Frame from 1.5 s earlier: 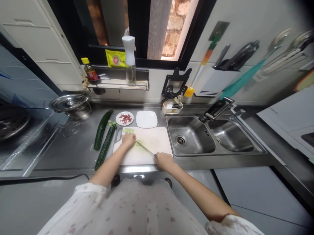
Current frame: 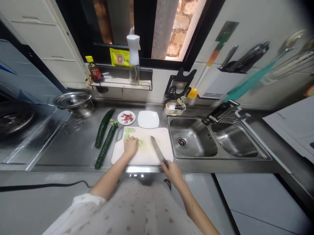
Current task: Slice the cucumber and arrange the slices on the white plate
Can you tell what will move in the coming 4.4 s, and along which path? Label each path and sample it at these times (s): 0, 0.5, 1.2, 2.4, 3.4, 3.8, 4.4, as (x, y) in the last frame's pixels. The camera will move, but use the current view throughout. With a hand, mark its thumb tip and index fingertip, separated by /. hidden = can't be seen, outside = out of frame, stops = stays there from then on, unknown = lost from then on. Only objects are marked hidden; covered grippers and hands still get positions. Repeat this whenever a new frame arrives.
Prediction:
kitchen knife with dark handle: (159, 152) (158, 146) (155, 147) (156, 148) (156, 147) (155, 148) (149, 152)
cucumber slice: (140, 143) (140, 143) (127, 144) hidden (126, 144) hidden hidden
cucumber slice: (133, 131) (133, 131) (133, 131) (133, 130) (139, 136) (140, 140) (140, 140)
left hand: (138, 142)/(138, 142) (137, 141)/(138, 141) (124, 144)/(124, 144) (131, 131)/(131, 129) (137, 134)/(137, 132) (137, 138)/(138, 137) (136, 137)/(137, 135)
right hand: (163, 162)/(164, 165) (161, 157)/(162, 159) (159, 157)/(160, 158) (158, 157)/(161, 158) (159, 157)/(161, 158) (159, 157)/(161, 158) (154, 163)/(157, 163)

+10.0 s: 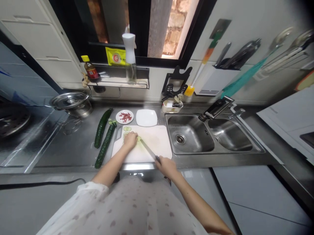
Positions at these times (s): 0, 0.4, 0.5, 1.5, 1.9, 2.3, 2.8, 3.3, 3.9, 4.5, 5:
kitchen knife with dark handle: (150, 151) (155, 144) (155, 144) (155, 142) (155, 143) (155, 142) (155, 142) (156, 143) (156, 142) (156, 143) (154, 146)
cucumber slice: (139, 139) (139, 139) (139, 139) (126, 145) (126, 144) (126, 144) (126, 144) (126, 144) (126, 144) hidden hidden
cucumber slice: (129, 129) (129, 129) (129, 129) (129, 129) (129, 129) (129, 129) (129, 129) (129, 128) (129, 129) (140, 138) (140, 140)
left hand: (137, 138)/(137, 137) (136, 137)/(137, 137) (136, 137)/(137, 137) (124, 146)/(123, 145) (122, 146)/(122, 145) (125, 142)/(124, 142) (127, 131)/(126, 128) (127, 130)/(127, 127) (129, 128)/(129, 127) (137, 138)/(139, 135) (136, 137)/(138, 135)
right hand: (156, 161)/(159, 160) (159, 154)/(161, 155) (159, 154)/(162, 154) (158, 152)/(161, 153) (158, 152)/(161, 153) (158, 152)/(161, 153) (159, 152)/(162, 154) (159, 152)/(162, 154) (159, 152)/(162, 154) (159, 153)/(161, 153) (158, 156)/(161, 156)

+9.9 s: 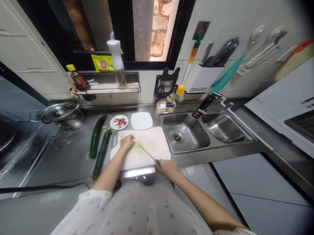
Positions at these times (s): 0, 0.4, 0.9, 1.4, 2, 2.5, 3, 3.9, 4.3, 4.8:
kitchen knife with dark handle: (149, 154) (148, 154) (148, 153) (153, 155) (154, 149) stops
cucumber slice: (137, 144) (137, 144) (137, 144) (137, 144) (136, 148) (125, 154) (123, 155) (123, 155) (123, 155) hidden
cucumber slice: (122, 134) (122, 134) (122, 134) (122, 134) (122, 134) (122, 134) (122, 134) (122, 135) (124, 133) (138, 141)
left hand: (134, 142)/(134, 139) (134, 142)/(134, 139) (134, 141)/(134, 139) (135, 144)/(136, 142) (134, 147)/(134, 146) (122, 154)/(122, 153) (118, 155)/(119, 154) (120, 136)/(119, 134) (123, 134)/(123, 132) (138, 142)/(140, 143)
right hand: (158, 164)/(160, 164) (156, 163)/(158, 164) (155, 163)/(157, 163) (160, 164)/(163, 164) (159, 159)/(161, 160) (158, 158)/(161, 159) stops

